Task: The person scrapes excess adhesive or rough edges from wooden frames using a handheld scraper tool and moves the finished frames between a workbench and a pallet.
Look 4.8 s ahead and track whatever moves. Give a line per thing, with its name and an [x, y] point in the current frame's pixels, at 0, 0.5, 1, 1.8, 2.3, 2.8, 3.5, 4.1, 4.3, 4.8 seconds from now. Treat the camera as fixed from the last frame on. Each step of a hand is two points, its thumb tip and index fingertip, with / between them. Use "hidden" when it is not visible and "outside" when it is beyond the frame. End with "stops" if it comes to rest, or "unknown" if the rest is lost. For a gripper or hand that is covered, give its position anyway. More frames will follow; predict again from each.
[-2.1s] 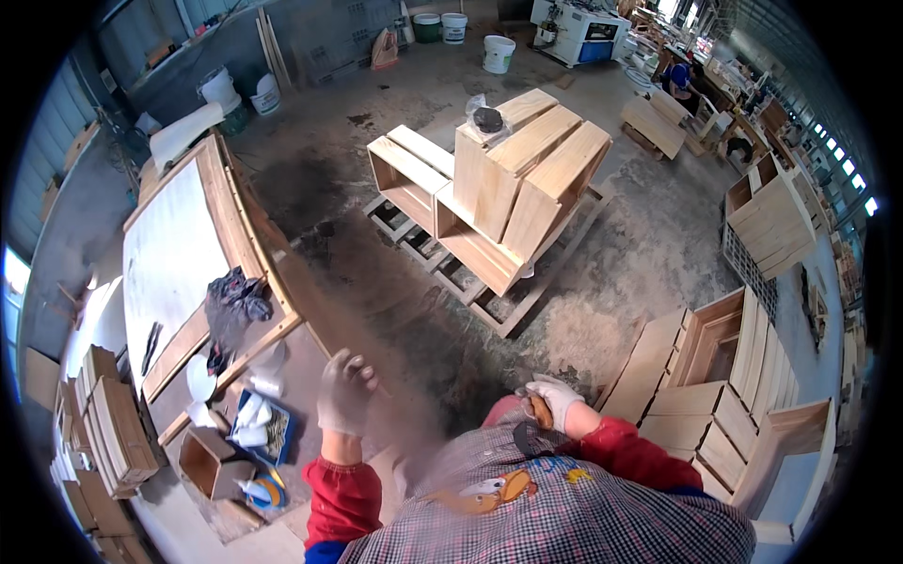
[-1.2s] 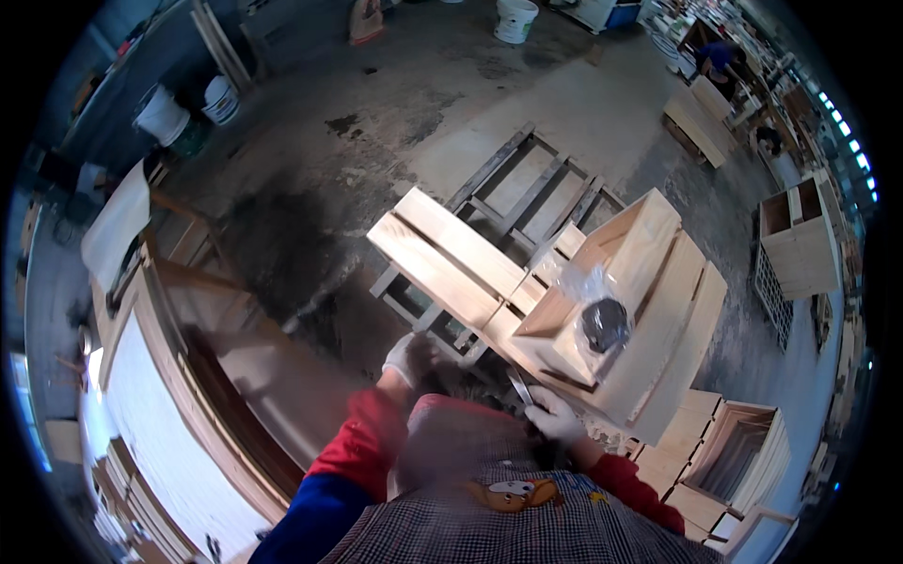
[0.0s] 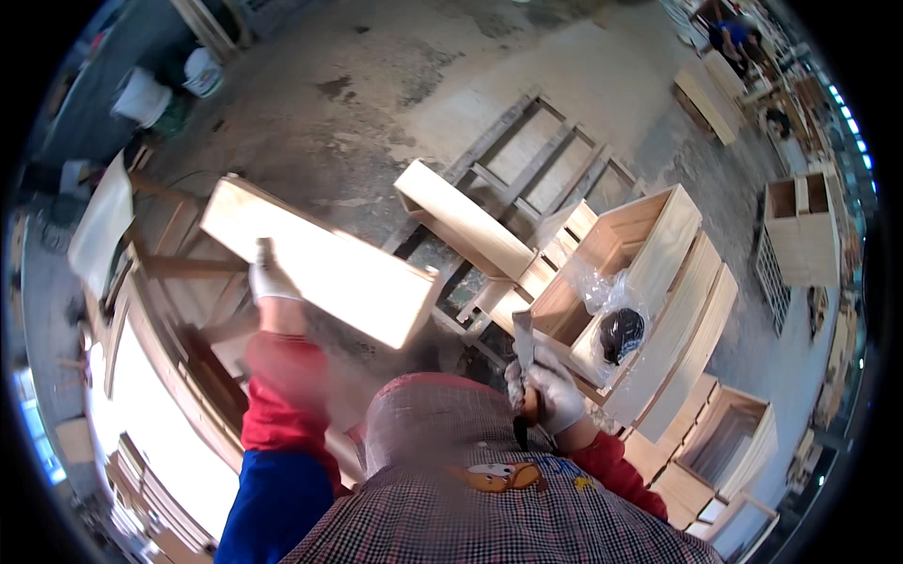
wooden drawer frame: [319, 264] [95, 515] [115, 515] [75, 470] [117, 472] [117, 471] [119, 473] [125, 477] [128, 477] [137, 480]
wood-handled metal scraper: [526, 367] [444, 374] [232, 368] [117, 338] [78, 410] [81, 416] [75, 415] [152, 376] stops
right hand: [533, 367]/[518, 356] [448, 370]/[430, 349] [223, 368]/[217, 352] [113, 334]/[114, 341] [84, 401]/[75, 408] [87, 406]/[78, 413] [81, 407]/[74, 413] [155, 370]/[147, 374] stops

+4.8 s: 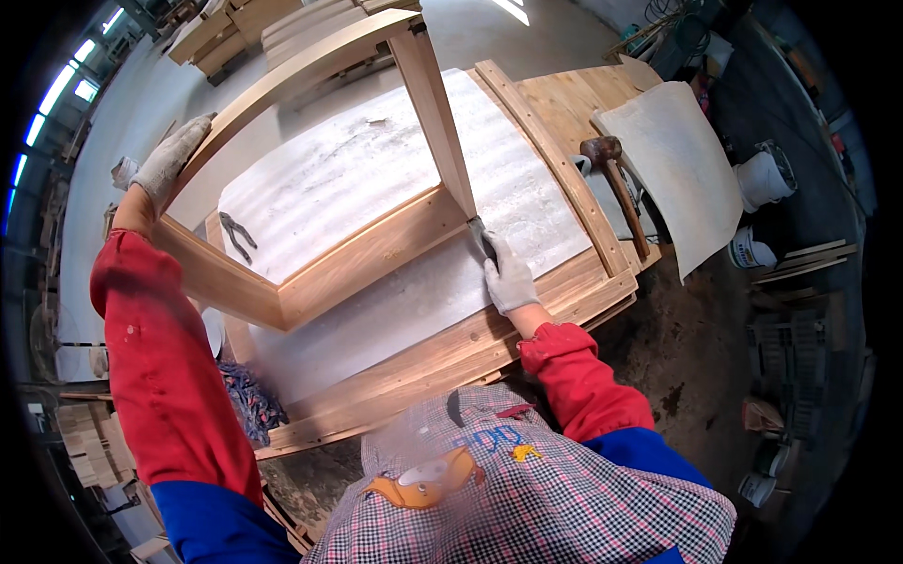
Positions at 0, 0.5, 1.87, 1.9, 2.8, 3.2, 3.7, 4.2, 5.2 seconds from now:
wooden drawer frame: [325, 172] [326, 168] [315, 201] [318, 200] [262, 270] [235, 290] [234, 282] [270, 256] [307, 216]
wood-handled metal scraper: [483, 243] [484, 244] [498, 260] [503, 260] [203, 346] [200, 341] [192, 350] [294, 352] [295, 339]
left hand: [199, 126]/[211, 119] [201, 118]/[215, 113] [215, 151]/[215, 123] [217, 152]/[216, 123] [177, 222]/[194, 190] [162, 242]/[175, 210] [163, 234]/[175, 207] [176, 170]/[191, 155] [161, 132]/[172, 121]
right hand: [492, 262]/[491, 234] [493, 265]/[491, 237] [505, 281]/[502, 252] [506, 283]/[504, 254] [230, 370]/[202, 347] [224, 367]/[199, 346] [215, 377]/[193, 349] [300, 367]/[293, 342] [305, 357]/[299, 335]

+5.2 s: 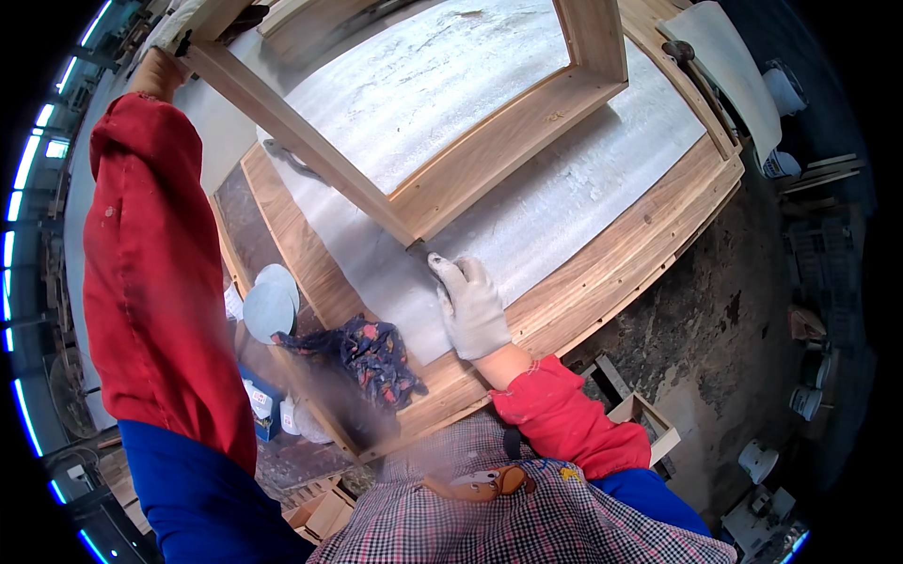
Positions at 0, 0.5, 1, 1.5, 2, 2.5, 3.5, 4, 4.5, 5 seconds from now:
wooden drawer frame: [423, 99] [425, 98] [429, 80] [449, 52] [483, 36] [564, 129] outside outside outside outside
wood-handled metal scraper: [429, 266] [432, 273] [441, 267] [465, 252] [482, 263] [594, 270] [432, 531] [430, 551] outside outside
left hand: [199, 5]/outside [195, 12]/[212, 3] outside outside [132, 48]/outside [213, 248]/[305, 240] outside outside outside outside
right hand: [446, 290]/[437, 257] [449, 297]/[439, 264] [469, 290]/[452, 262] [482, 259]/[469, 243] [497, 265]/[478, 257] [577, 250]/[559, 246] [427, 536]/[421, 539] [428, 559]/[431, 560] outside outside

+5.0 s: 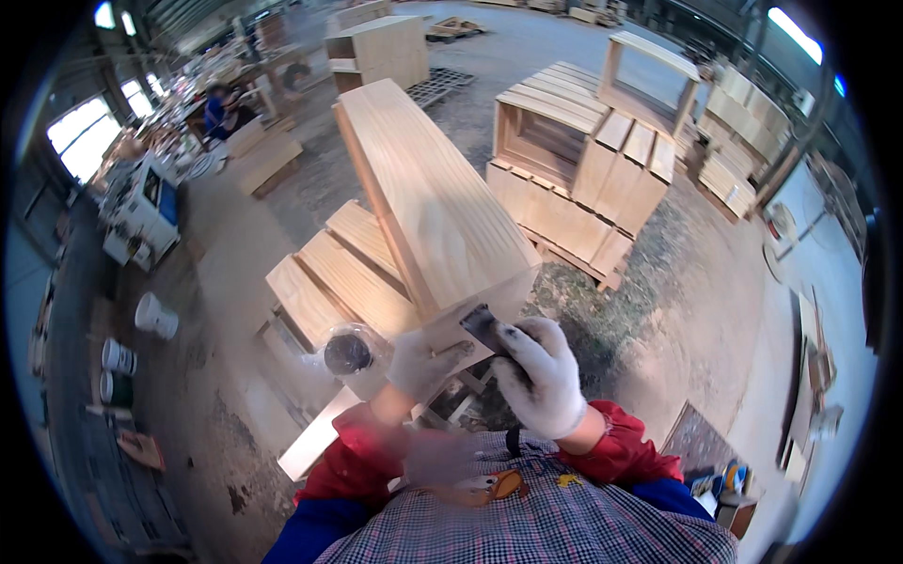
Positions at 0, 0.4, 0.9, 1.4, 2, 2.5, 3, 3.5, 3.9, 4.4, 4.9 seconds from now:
wood-handled metal scraper: [494, 341] [480, 339] [477, 331] [473, 335] [489, 331] [481, 326] [554, 280] [522, 287] [486, 303] [535, 300] [510, 302]
right hand: [509, 364]/[504, 327] [481, 366]/[490, 332] [476, 357]/[484, 322] [478, 357]/[483, 327] [489, 347]/[496, 321] [510, 356]/[495, 328] [582, 318]/[563, 288] [524, 310]/[529, 277] [532, 334]/[509, 311] [548, 327]/[549, 296] [539, 333]/[527, 303]

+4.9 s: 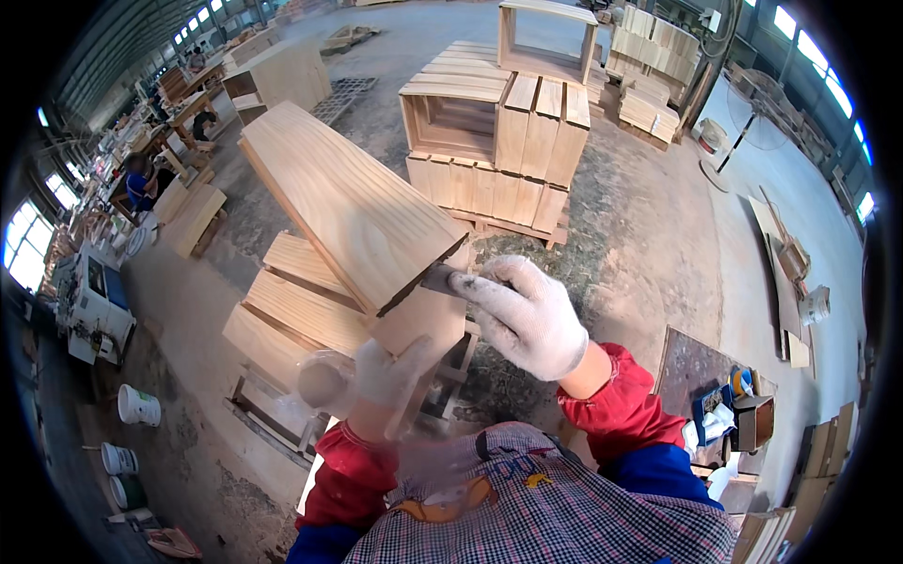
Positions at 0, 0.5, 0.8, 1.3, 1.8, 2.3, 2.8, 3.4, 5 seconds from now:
wooden drawer frame: [357, 223] [355, 225] [354, 223] [356, 226] [357, 224] [356, 221] [358, 221] [356, 222] [368, 245]
wood-handled metal scraper: [450, 282] [480, 261] [476, 270] [455, 297] [434, 321] [405, 318] [435, 287] [405, 320] [496, 342]
right hand: [490, 304]/[467, 278] [502, 287]/[492, 257] [491, 298]/[484, 264] [464, 318]/[460, 287] [443, 343]/[433, 310] [442, 365]/[418, 321] [478, 318]/[448, 293] [459, 343]/[426, 328] [510, 374]/[501, 347]

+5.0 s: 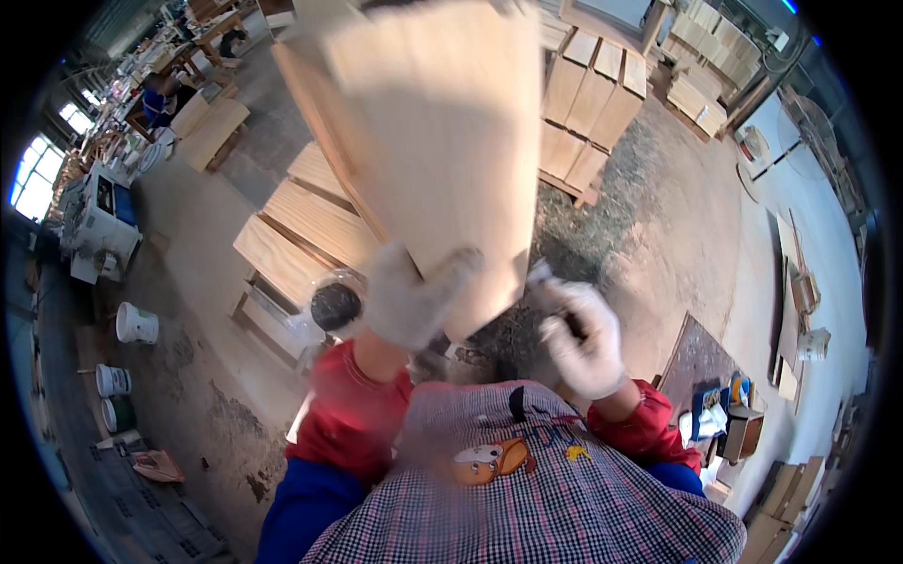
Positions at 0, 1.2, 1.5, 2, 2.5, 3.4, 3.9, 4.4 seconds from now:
wooden drawer frame: [430, 155] [407, 148] [406, 147] [401, 140] [395, 141] [387, 139] stops
wood-handled metal scraper: [546, 286] [464, 316] [465, 313] [468, 299] [484, 279] [468, 289] stops
left hand: [470, 262]/[466, 246] [382, 100]/[381, 91] [384, 100]/[382, 92] [375, 96]/[374, 87] [373, 101]/[368, 87] [355, 99]/[356, 87] [350, 98]/[350, 88] [348, 99]/[349, 87]
right hand: [554, 324]/[551, 292] [482, 351]/[469, 311] [481, 346]/[473, 311] [485, 328]/[478, 301] [533, 310]/[502, 274] [484, 321]/[476, 284] stops

